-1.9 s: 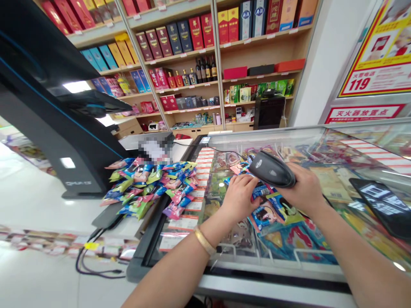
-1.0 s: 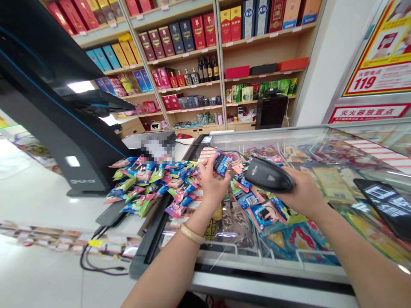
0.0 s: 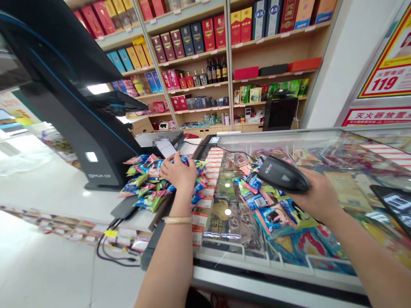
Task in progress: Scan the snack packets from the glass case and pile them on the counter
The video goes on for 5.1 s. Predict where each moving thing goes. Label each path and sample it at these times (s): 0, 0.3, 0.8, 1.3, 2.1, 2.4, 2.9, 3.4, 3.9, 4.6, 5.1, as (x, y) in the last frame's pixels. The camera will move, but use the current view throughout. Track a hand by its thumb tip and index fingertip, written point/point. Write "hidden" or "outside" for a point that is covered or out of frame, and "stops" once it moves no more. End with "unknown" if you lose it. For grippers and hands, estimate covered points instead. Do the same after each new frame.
pink and blue snack packet: hidden hidden (255, 181) (233, 165) (227, 162) (216, 169) (213, 173) (213, 173) hidden hidden hidden
pink and blue snack packet: hidden hidden hidden hidden hidden hidden hidden (250, 182) (232, 166) (232, 165) (234, 170)
left hand: (188, 160)/(181, 154) (208, 159)/(201, 146) (258, 190)/(254, 172) (235, 172)/(231, 155) (227, 170)/(223, 153) (216, 175)/(214, 167) (249, 185)/(245, 169) (247, 184)/(251, 178) (229, 161)/(231, 165) (241, 168)/(235, 165) (241, 168)/(238, 166)

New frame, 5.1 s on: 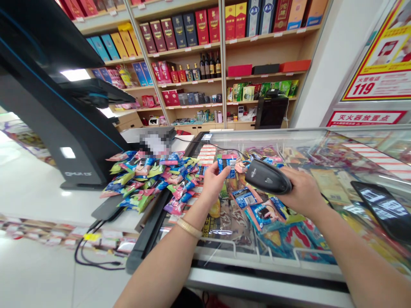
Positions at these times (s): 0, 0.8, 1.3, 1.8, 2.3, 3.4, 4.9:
black handheld barcode scanner: (267, 177) (270, 175) (270, 173) (271, 172) (268, 175) (275, 170) (268, 173)
pink and blue snack packet: (226, 168) (208, 170) (201, 169) (201, 169) (201, 169) hidden hidden
pink and blue snack packet: (245, 198) (245, 198) (246, 195) (236, 174) (230, 166) (207, 178) hidden
pink and blue snack packet with cartoon face: (264, 213) (264, 213) (264, 213) (264, 213) (264, 213) (264, 213) (228, 167)
left hand: (233, 166)/(230, 164) (204, 171)/(207, 164) (249, 196)/(243, 188) (239, 171)/(231, 175) (226, 160)/(223, 167) (206, 182)/(202, 176) (221, 163)/(233, 164)
right hand: (268, 186)/(267, 178) (272, 185)/(270, 179) (273, 183)/(274, 179) (274, 182)/(273, 178) (271, 184)/(269, 178) (276, 181)/(275, 175) (272, 184)/(269, 176)

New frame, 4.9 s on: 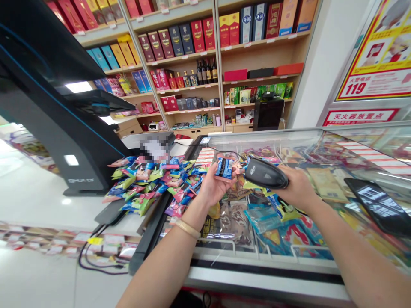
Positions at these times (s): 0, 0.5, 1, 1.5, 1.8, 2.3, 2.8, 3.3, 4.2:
black handheld barcode scanner: (265, 173) (266, 173) (271, 169) (282, 160) (282, 159) (277, 161) (273, 168) (265, 176) (275, 168)
pink and blue snack packet with cartoon face: (225, 169) (227, 168) (205, 166) (195, 179) (195, 179) (195, 179) (195, 179) (195, 179) hidden
yellow-green and blue snack packet: hidden hidden hidden hidden hidden (250, 184) (229, 168) (225, 170) (206, 176)
left hand: (219, 165)/(230, 165) (221, 164)/(230, 166) (206, 170)/(203, 156) (223, 178)/(221, 161) (251, 195)/(255, 178) (247, 192)/(250, 181) (232, 164)/(230, 166) (226, 161)/(225, 165) (199, 168)/(203, 164)
right hand: (269, 184)/(265, 176) (268, 184)/(264, 176) (273, 180)/(271, 173) (278, 172)/(281, 164) (278, 169)/(283, 166) (274, 172)/(277, 164) (273, 178)/(272, 172) (268, 185)/(267, 181) (276, 179)/(274, 173)

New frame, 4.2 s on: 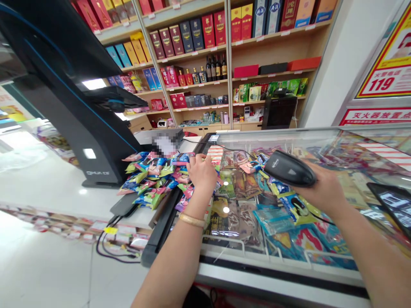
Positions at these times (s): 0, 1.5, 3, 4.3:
black handheld barcode scanner: (289, 169) (299, 160) (289, 167) (314, 157)
yellow-green and blue snack packet: hidden (242, 165) (209, 155) hidden
left hand: (209, 165)/(212, 161) (238, 160)/(246, 164) (208, 158)/(207, 149) (270, 167)/(266, 153)
right hand: (289, 179)/(287, 173) (292, 173)/(295, 161) (287, 179)/(288, 170) (312, 168)/(313, 161)

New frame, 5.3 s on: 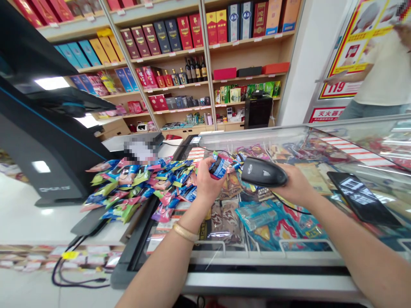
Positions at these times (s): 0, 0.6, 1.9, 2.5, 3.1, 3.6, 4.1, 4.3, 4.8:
black handheld barcode scanner: (263, 173) (265, 170) (290, 147) (299, 143) (266, 170) (262, 173) (268, 168) (274, 163) (280, 157)
yellow-green and blue snack packet: hidden hidden (268, 172) (263, 166) (227, 163) (228, 165) (221, 162) (215, 168) (205, 182)
left hand: (223, 170)/(215, 162) (225, 170)/(216, 162) (301, 200)/(289, 182) (260, 172)/(260, 166) (234, 165)/(228, 158) (236, 171)/(222, 155) (224, 163)/(218, 153) (215, 173)/(215, 159) (240, 185)/(237, 168)
right hand: (261, 183)/(262, 177) (265, 181)/(262, 173) (286, 157)/(291, 157) (289, 154)/(296, 154) (269, 179)/(269, 175) (264, 183)/(263, 177) (268, 178)/(266, 171) (273, 174)/(271, 166) (278, 169)/(278, 161)

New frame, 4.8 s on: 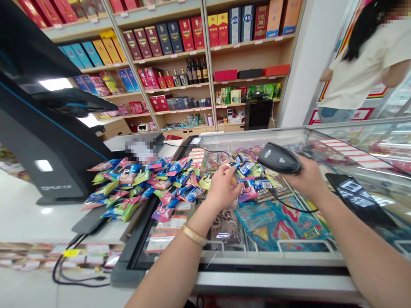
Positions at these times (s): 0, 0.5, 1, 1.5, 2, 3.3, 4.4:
black handheld barcode scanner: (279, 158) (278, 159) (273, 166) (266, 171) (268, 169) (283, 154) (260, 176)
magenta and blue snack packet: (247, 191) (232, 174) (227, 166) (225, 162) (226, 160) (209, 173) hidden
yellow-green and blue snack packet: hidden hidden hidden hidden hidden (263, 184) (222, 166)
left hand: (239, 186)/(236, 169) (239, 177)/(240, 173) (220, 162)/(225, 156) (220, 162)/(220, 151) (220, 164)/(223, 150) (259, 191)/(258, 179) (221, 174)/(217, 163)
right hand: (277, 170)/(277, 162) (278, 171)/(277, 162) (270, 176)/(270, 169) (264, 181)/(261, 175) (266, 179)/(263, 172) (282, 164)/(284, 156) (259, 186)/(259, 179)

